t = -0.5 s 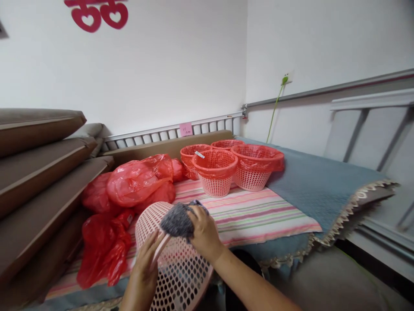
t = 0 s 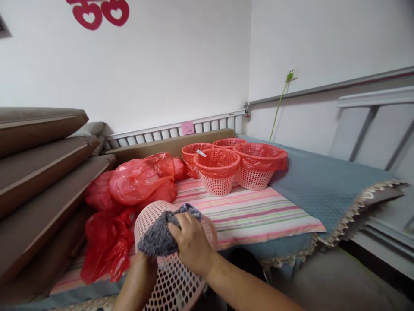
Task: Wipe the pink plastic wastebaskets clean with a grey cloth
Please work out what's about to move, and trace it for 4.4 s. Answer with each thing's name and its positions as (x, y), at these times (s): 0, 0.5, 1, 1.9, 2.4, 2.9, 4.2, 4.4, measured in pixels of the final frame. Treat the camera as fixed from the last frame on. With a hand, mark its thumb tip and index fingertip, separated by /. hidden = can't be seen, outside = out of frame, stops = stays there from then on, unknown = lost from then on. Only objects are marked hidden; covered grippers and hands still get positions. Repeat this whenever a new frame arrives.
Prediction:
pink plastic wastebasket: (176, 255) (171, 250) (183, 250) (181, 250) (177, 249) hidden (187, 235) (185, 242)
grey cloth: (164, 232) (200, 216) (181, 223) (196, 218) (220, 215) (213, 253) (168, 244) (197, 214)
left hand: (157, 241)/(159, 229) (152, 264)/(159, 244) (164, 258)/(168, 242) (159, 260)/(166, 243) (146, 255)/(143, 242) unknown
right hand: (179, 233)/(171, 226) (203, 220)/(201, 207) (194, 226)/(184, 215) (205, 225)/(199, 210) (215, 216)/(218, 207) (220, 259)/(214, 244) (179, 256)/(168, 238) (205, 224)/(199, 211)

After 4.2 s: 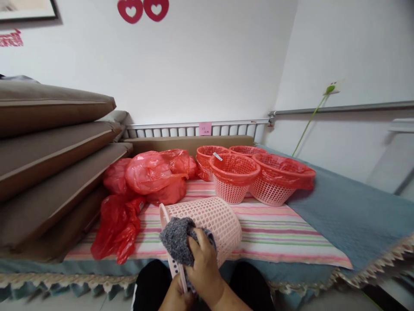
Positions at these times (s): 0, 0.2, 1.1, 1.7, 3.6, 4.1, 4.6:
pink plastic wastebasket: (201, 235) (199, 241) (205, 236) (188, 232) hidden (207, 227) (208, 233)
grey cloth: (181, 239) (211, 216) (176, 233) (226, 203) (218, 208) (234, 202) (183, 221)
left hand: (206, 290)/(206, 276) (208, 289)/(211, 273) (198, 262)/(196, 246) (195, 260)/(195, 236) unknown
right hand: (191, 254)/(183, 233) (218, 228)/(213, 214) (183, 248)/(178, 231) (224, 207)/(227, 204) (231, 220)/(223, 203) (238, 208)/(238, 203) (187, 242)/(182, 224)

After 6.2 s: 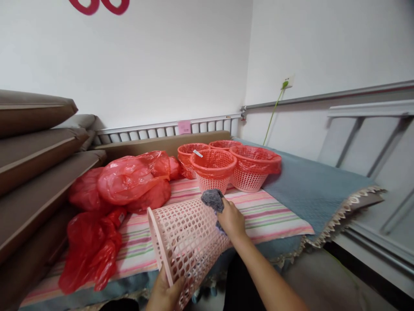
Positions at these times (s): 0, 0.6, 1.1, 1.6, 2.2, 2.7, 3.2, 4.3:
pink plastic wastebasket: (188, 244) (192, 238) (188, 242) (189, 239) (194, 239) (188, 244) stops
grey cloth: (213, 203) (168, 213) (194, 208) (214, 201) (166, 214) (205, 200) (187, 205) (208, 201)
left hand: (186, 270)/(177, 245) (190, 272)/(185, 252) (194, 276)/(191, 250) (181, 247)/(169, 227) (182, 262)/(176, 239) (181, 263)/(168, 241) (183, 263)/(170, 240) (182, 250)/(176, 229)
right hand: (218, 211)/(218, 201) (173, 233)/(170, 222) (207, 221)/(200, 212) (222, 209)/(220, 202) (169, 238)/(163, 228) (215, 212)/(212, 204) (191, 217)/(186, 209) (219, 210)/(216, 201)

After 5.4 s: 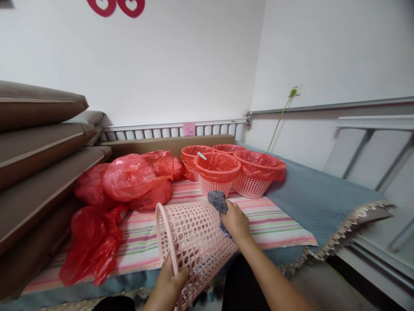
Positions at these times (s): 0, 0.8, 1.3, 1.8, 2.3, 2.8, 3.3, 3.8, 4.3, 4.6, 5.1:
pink plastic wastebasket: (195, 244) (199, 242) (197, 242) (199, 243) (197, 244) (198, 242) (204, 242) (201, 241) stops
grey cloth: (218, 204) (171, 211) (226, 203) (203, 203) (194, 206) (221, 200) (178, 208) (220, 197) (186, 201) (175, 206) (215, 197)
left hand: (192, 262)/(185, 237) (195, 256)/(186, 236) (195, 257)/(183, 233) (191, 247)/(183, 225) (195, 253)/(182, 232) (191, 238)/(185, 220) (198, 252)/(192, 232) (198, 249)/(185, 226) (198, 250)/(187, 229) (198, 253)/(190, 233) (199, 253)/(185, 228)
right hand: (225, 211)/(224, 203) (176, 225)/(171, 213) (232, 208)/(232, 202) (204, 217)/(200, 206) (205, 217)/(200, 207) (226, 205)/(226, 200) (180, 225)/(174, 212) (223, 203)/(222, 196) (191, 212)/(187, 202) (180, 219)/(176, 203) (219, 203)/(219, 196)

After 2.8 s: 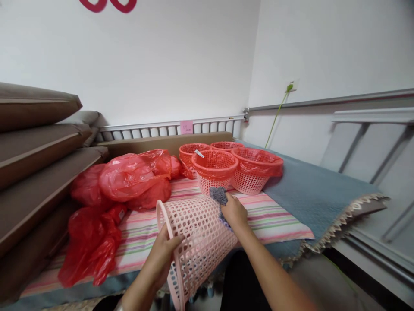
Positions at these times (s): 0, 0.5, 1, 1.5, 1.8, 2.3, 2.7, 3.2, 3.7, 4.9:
grey cloth: (219, 198) (175, 207) (217, 195) (182, 200) (172, 206) (212, 195) (216, 195) (191, 200) stops
left hand: (187, 237)/(182, 219) (195, 251)/(189, 231) (195, 248)/(183, 225) (195, 249)/(185, 228) (195, 252)/(187, 232) (196, 252)/(182, 227) (194, 241)/(183, 221) (193, 240)/(181, 222) (193, 240)/(181, 222) (193, 243)/(180, 227)
right hand: (223, 202)/(223, 198) (177, 225)/(170, 212) (220, 201)/(219, 194) (188, 211)/(184, 201) (177, 218)/(172, 202) (216, 201)/(216, 194) (221, 201)/(221, 195) (199, 210)/(195, 197) (200, 210)/(197, 197) (200, 210)/(197, 200)

